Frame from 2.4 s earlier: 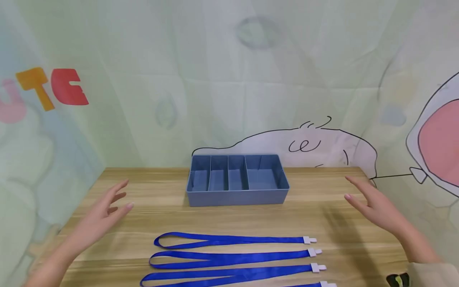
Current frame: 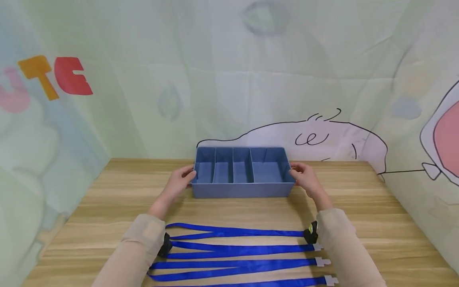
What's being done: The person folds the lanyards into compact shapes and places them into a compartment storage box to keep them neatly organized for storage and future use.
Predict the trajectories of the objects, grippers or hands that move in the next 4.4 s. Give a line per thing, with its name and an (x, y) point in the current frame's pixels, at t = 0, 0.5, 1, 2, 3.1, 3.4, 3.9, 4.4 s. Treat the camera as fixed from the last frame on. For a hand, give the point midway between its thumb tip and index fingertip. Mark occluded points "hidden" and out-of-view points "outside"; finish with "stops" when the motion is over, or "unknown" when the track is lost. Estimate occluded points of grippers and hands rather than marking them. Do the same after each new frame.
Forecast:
blue-gray compartment storage box: (243, 172) (243, 175) (244, 179) (246, 187) stops
left hand: (187, 168) (188, 171) (187, 175) (186, 183) (178, 191) (170, 206) (169, 222) (168, 226)
right hand: (280, 168) (281, 171) (282, 176) (286, 184) (290, 189) (296, 201) (297, 219) (297, 229)

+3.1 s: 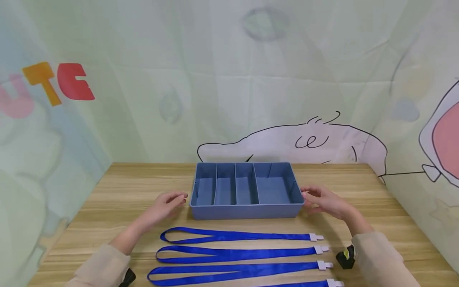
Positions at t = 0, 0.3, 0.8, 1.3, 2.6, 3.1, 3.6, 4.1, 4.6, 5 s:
blue lanyard with white clip: (241, 236) (241, 236) (241, 236) (240, 236) (240, 231) (243, 222) (244, 217) (246, 212) stops
left hand: (179, 194) (171, 209) (170, 226) (169, 229) (164, 223) (162, 215) (157, 215) (159, 210) (163, 211) (159, 208)
right hand: (291, 192) (296, 203) (298, 222) (298, 232) (300, 231) (308, 222) (312, 214) (316, 209) stops

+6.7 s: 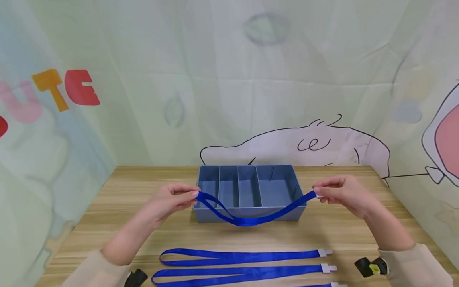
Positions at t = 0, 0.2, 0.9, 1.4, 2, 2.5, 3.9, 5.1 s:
blue lanyard with white clip: (253, 222) (251, 226) (253, 239) (251, 221) (253, 217) (250, 214) (251, 210) (252, 200)
left hand: (192, 192) (202, 192) (231, 200) (242, 200) (245, 200) (238, 194) (208, 194) (209, 197)
right hand: (304, 189) (291, 189) (261, 196) (243, 197) (243, 189) (246, 205) (282, 222) (287, 195)

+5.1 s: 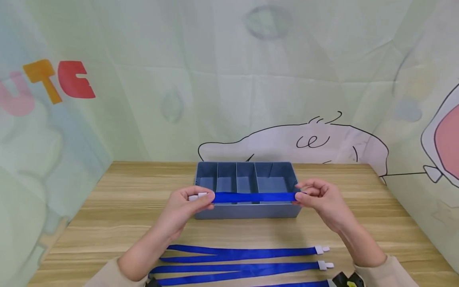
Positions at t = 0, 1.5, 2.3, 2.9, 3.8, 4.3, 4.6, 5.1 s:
blue lanyard with white clip: (251, 198) (260, 217) (261, 220) (261, 223) (258, 220) (258, 217) stops
left hand: (207, 195) (223, 210) (235, 212) (247, 214) (248, 213) (249, 212) (245, 212) (243, 209)
right hand: (286, 193) (287, 211) (276, 210) (259, 216) (253, 213) (250, 213) (251, 216) (254, 215)

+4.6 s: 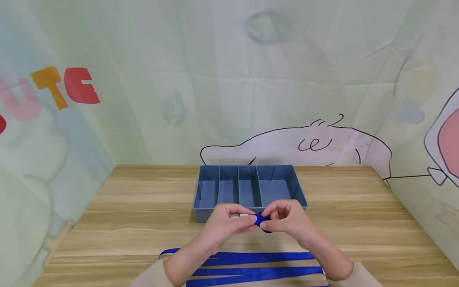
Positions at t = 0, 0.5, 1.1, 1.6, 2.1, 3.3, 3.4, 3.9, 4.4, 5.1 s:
right hand: (253, 218) (256, 218) (261, 221) (271, 220) (268, 227) (275, 217) (275, 217) (271, 210) (274, 215) (267, 217)

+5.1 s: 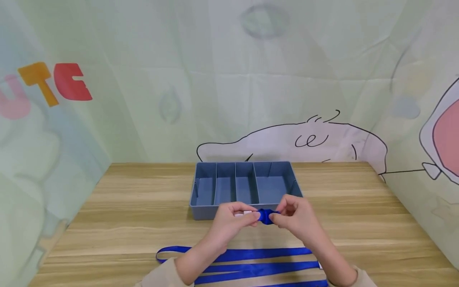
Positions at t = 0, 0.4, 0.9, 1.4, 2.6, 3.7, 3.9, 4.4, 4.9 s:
blue lanyard with white clip: (265, 216) (266, 218) (264, 215) (266, 211) (262, 229) (257, 222) (257, 218) (242, 208) (235, 199)
left hand: (250, 211) (256, 214) (255, 212) (256, 211) (247, 226) (244, 220) (242, 216) (229, 208) (222, 200)
right hand: (265, 214) (262, 215) (261, 213) (261, 213) (257, 229) (254, 214) (255, 213) (278, 188) (288, 178)

